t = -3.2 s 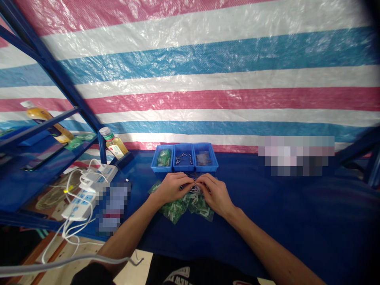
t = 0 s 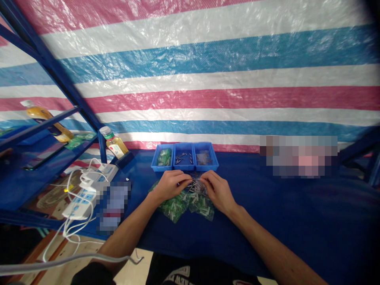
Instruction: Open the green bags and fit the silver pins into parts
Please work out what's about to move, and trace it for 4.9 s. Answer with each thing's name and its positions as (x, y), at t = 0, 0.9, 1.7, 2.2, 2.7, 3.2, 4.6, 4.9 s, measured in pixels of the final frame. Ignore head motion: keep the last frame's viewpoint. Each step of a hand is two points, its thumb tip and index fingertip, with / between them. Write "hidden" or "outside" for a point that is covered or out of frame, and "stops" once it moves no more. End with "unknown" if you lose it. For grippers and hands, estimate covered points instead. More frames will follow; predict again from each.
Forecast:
short black wire with silver pins: (194, 179) (195, 182) (196, 182) (194, 179) (193, 178) (179, 160) hidden hidden
left hand: (191, 182)/(192, 181) (193, 185)/(194, 184) (193, 184)/(194, 184) (191, 182)/(192, 180) (190, 180)/(191, 178) (180, 165)/(178, 164) (188, 182)/(189, 180) (192, 184)/(193, 182)
right hand: (203, 180)/(201, 184) (199, 184)/(197, 186) (199, 184)/(196, 184) (200, 182)/(198, 183) (202, 181)/(199, 184) (201, 181)/(199, 178) (198, 183)/(197, 182) (197, 185)/(195, 185)

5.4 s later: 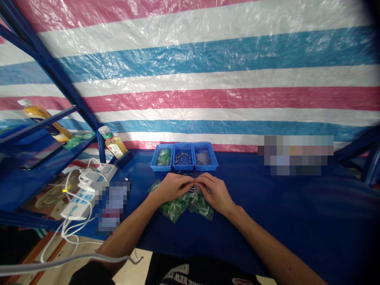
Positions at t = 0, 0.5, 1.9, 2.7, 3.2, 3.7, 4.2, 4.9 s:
right hand: (198, 184)/(194, 184) (198, 185)/(194, 186) (197, 184)/(196, 185) (199, 183)/(195, 184) (199, 183)/(196, 184) (201, 180)/(199, 183) (201, 182)/(196, 182) (203, 178)/(201, 182)

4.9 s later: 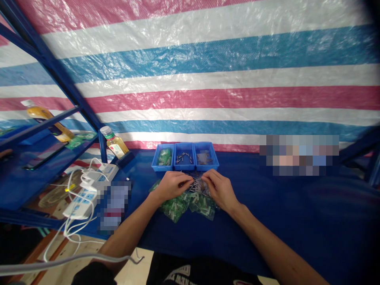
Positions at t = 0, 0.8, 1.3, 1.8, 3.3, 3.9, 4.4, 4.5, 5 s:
short black wire with silver pins: (195, 180) (196, 181) (196, 184) (196, 184) (196, 182) (195, 181) (194, 179) (190, 173) (179, 160)
left hand: (192, 182)/(193, 182) (193, 185)/(194, 185) (195, 187)/(194, 188) (194, 186)/(195, 187) (194, 185)/(196, 185) (193, 184)/(194, 184) (192, 182)/(192, 183) (190, 176)/(189, 179) (180, 164)/(180, 161)
right hand: (204, 178)/(202, 182) (202, 180)/(202, 187) (198, 183)/(200, 190) (198, 185)/(198, 188) (200, 183)/(197, 185) (202, 180)/(200, 183) (204, 178)/(202, 182) stops

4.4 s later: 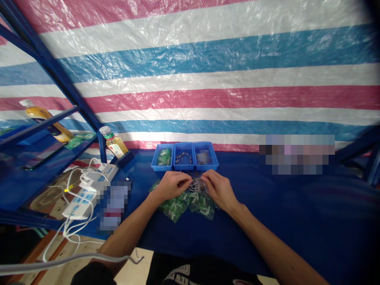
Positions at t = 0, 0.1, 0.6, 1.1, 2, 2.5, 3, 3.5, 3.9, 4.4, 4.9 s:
short black wire with silver pins: (194, 179) (190, 173) (179, 160) hidden hidden hidden hidden hidden hidden hidden hidden
left hand: (192, 182)/(192, 183) (190, 176)/(189, 179) (179, 164)/(180, 161) (191, 188)/(191, 186) (187, 184)/(186, 183) (192, 184)/(193, 182) (194, 185)/(193, 179) (193, 185)/(193, 185) stops
right hand: (204, 178)/(202, 182) (205, 177)/(203, 182) (203, 179)/(203, 184) (202, 180)/(203, 185) (201, 180)/(203, 185) (198, 184)/(196, 186) stops

